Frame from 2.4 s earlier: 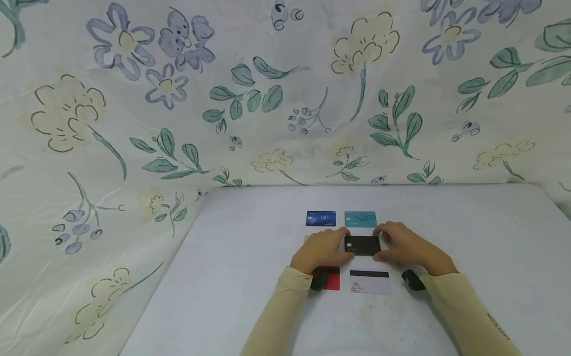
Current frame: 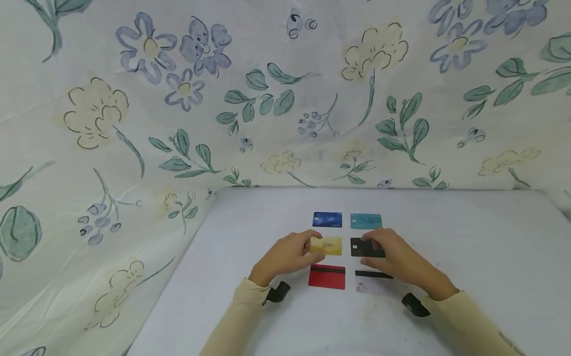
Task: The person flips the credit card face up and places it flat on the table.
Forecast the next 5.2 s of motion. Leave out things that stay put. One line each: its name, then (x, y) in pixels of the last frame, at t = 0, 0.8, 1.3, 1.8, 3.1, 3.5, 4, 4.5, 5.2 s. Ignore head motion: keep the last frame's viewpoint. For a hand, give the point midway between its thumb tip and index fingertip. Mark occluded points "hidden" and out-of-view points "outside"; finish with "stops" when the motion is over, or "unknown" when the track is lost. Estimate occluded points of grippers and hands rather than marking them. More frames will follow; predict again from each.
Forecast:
left hand: (308, 247) (297, 271) (298, 273) (298, 274) (297, 274) (297, 275) (303, 272) (310, 269) (317, 266)
right hand: (345, 251) (328, 275) (326, 279) (325, 280) (324, 279) (324, 278) (324, 275) (324, 272) (323, 267)

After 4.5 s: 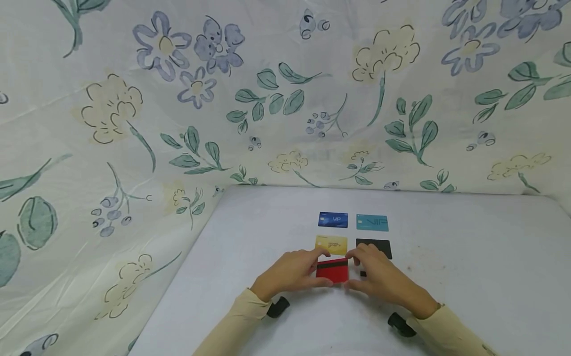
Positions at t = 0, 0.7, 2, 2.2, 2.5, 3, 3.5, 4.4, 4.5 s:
left hand: (316, 268) (323, 265) (326, 266) stops

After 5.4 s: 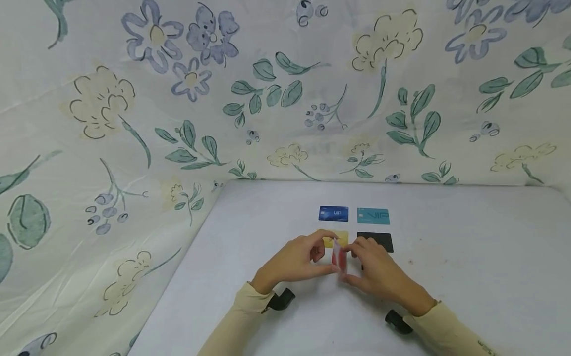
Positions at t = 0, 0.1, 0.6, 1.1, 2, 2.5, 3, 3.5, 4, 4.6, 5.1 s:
red and white credit card: (339, 257) (339, 258) (337, 256) (335, 257) (333, 260) (333, 262) (333, 265) (333, 268) stops
left hand: (322, 252) (320, 251) (316, 251) (312, 251) (308, 258) (308, 262) (307, 264) (307, 266) (306, 266) (309, 263) (322, 250)
right hand: (326, 265) (327, 264) (329, 263) (330, 263) (330, 265) (330, 268) (330, 269) (330, 270) (330, 270) (334, 258) (350, 245)

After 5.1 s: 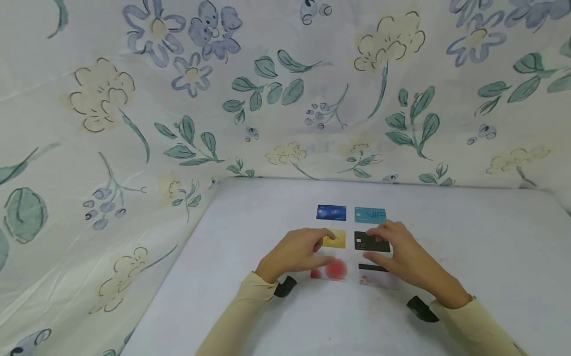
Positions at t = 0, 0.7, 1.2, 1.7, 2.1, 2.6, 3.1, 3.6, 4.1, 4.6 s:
pale pink credit card: (375, 275) (375, 275) (375, 275) (375, 275) (381, 273) (382, 274) (381, 274) (381, 273) (383, 270) (384, 267)
left hand: (320, 249) (349, 259) (348, 265) (346, 271) (346, 272) (347, 271) (346, 271) (345, 272) (350, 268) (355, 264)
right hand: (349, 244) (368, 254) (369, 267) (374, 275) (374, 276) (375, 275) (375, 276) (376, 276) (375, 274) (376, 270)

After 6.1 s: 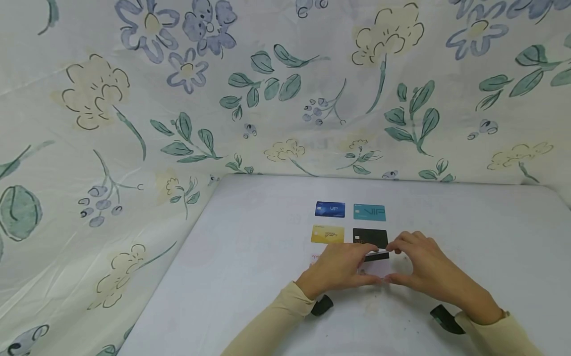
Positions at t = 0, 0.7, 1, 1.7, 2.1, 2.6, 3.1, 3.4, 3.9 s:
left hand: (363, 264) (364, 265) (363, 265) (363, 262) (364, 261) (365, 261) (362, 257) (360, 254) (352, 250)

